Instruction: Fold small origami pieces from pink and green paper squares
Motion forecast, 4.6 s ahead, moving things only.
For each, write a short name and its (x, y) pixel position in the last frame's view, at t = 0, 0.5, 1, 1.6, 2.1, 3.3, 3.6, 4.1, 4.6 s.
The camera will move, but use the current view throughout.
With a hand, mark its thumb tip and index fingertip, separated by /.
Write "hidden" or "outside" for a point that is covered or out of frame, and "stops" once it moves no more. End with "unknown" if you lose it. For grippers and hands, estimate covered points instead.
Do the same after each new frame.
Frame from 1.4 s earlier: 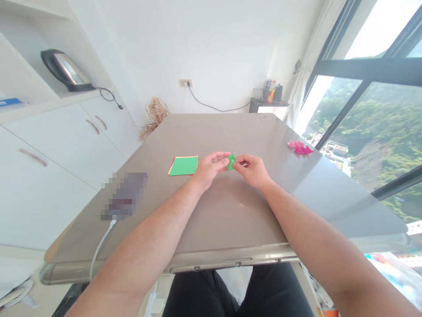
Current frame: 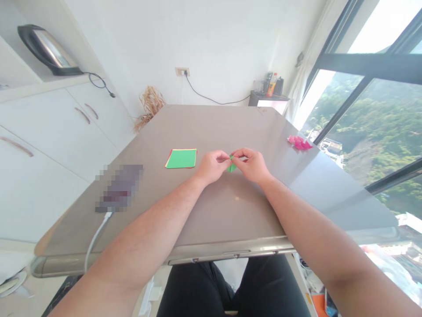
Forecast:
left hand: (233, 161)/(231, 162) (232, 158)/(227, 160) (231, 160)/(223, 165) (232, 164)/(229, 167) (232, 157)/(229, 162) (233, 155)/(231, 153) (233, 155)/(231, 154) (234, 156)/(232, 156) (234, 155)/(232, 157)
right hand: (234, 160)/(233, 160) (233, 161)/(235, 164) (232, 161)/(239, 166) (235, 161)/(241, 166) (232, 161)/(236, 168) (233, 158)/(234, 160) stops

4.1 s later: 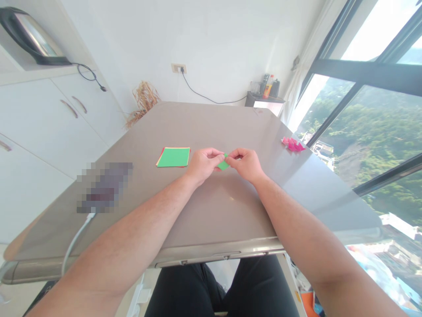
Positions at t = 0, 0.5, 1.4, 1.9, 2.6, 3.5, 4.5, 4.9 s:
left hand: (227, 156)/(225, 156) (228, 156)/(225, 158) (225, 154)/(222, 157) (225, 154)/(223, 157) (223, 152)/(222, 155) (220, 166)/(220, 170) (214, 154)/(214, 158) (214, 156)/(214, 161)
right hand: (227, 160)/(229, 162) (227, 158)/(229, 162) (227, 157)/(226, 159) (228, 157)/(225, 160) (225, 157)/(227, 159) (228, 167)/(228, 172) (229, 159)/(223, 158) (227, 161)/(225, 161)

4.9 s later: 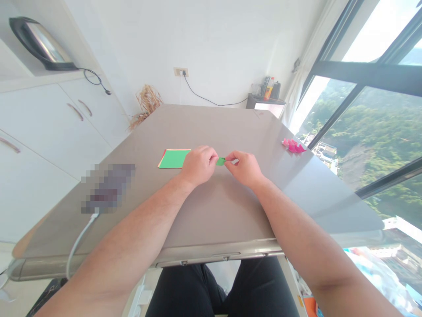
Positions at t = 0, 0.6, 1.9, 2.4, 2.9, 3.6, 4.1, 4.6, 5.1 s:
folded green origami paper: (221, 161) (228, 157) (228, 156) (227, 156) (231, 161) (225, 143) stops
left hand: (215, 158)/(215, 163) (222, 154)/(220, 158) (221, 152)/(219, 157) (221, 152)/(219, 157) (225, 163)/(223, 167) (224, 150)/(222, 156) (225, 155)/(221, 159) stops
right hand: (227, 163)/(226, 163) (225, 154)/(228, 158) (229, 148)/(230, 151) (230, 149)/(230, 155) (232, 157)/(235, 161) (224, 150)/(227, 154) (225, 154)/(229, 158) (230, 151)/(226, 154) (224, 153)/(228, 156)

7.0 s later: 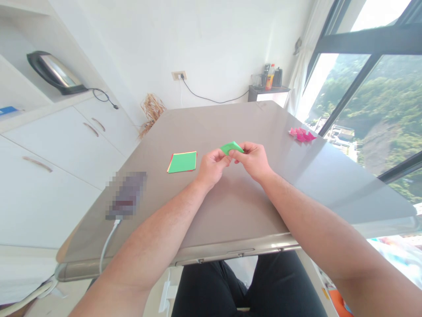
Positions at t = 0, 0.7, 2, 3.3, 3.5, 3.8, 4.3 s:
folded green origami paper: (231, 149) (229, 149) (230, 154) (231, 157) (230, 157) (227, 159) (228, 160)
right hand: (229, 151)/(233, 155) (235, 145)/(236, 150) (228, 158)/(233, 164) (228, 160)/(235, 166) (226, 161)/(236, 168) (230, 158)/(232, 159) (233, 155)/(233, 159)

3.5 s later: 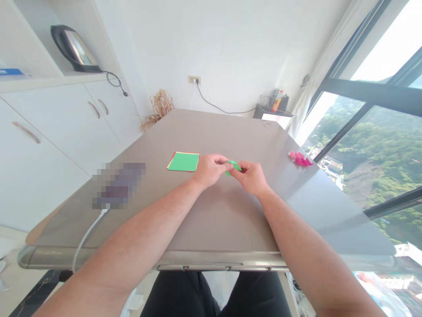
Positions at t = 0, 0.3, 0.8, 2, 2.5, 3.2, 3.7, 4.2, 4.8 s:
right hand: (229, 170)/(236, 178) (233, 167)/(234, 169) (236, 166)/(235, 169) (236, 164)/(234, 165) (235, 165)/(234, 167) (234, 166)/(233, 169) (234, 164)/(235, 159) (233, 164)/(234, 165) (234, 162)/(235, 165)

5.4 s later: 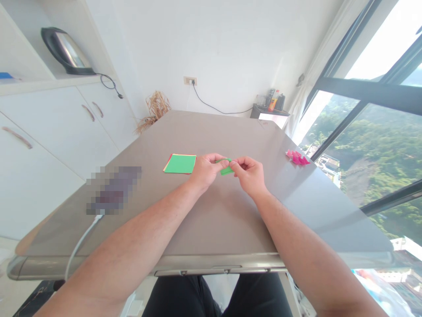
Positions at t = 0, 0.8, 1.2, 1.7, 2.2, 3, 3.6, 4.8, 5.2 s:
right hand: (230, 162)/(232, 167) (230, 162)/(232, 166) (227, 165)/(231, 168) (226, 169)/(231, 174) (228, 173)/(234, 177) (232, 169)/(235, 173) (231, 171)/(231, 171) (234, 172)/(235, 174) (234, 170)/(237, 173)

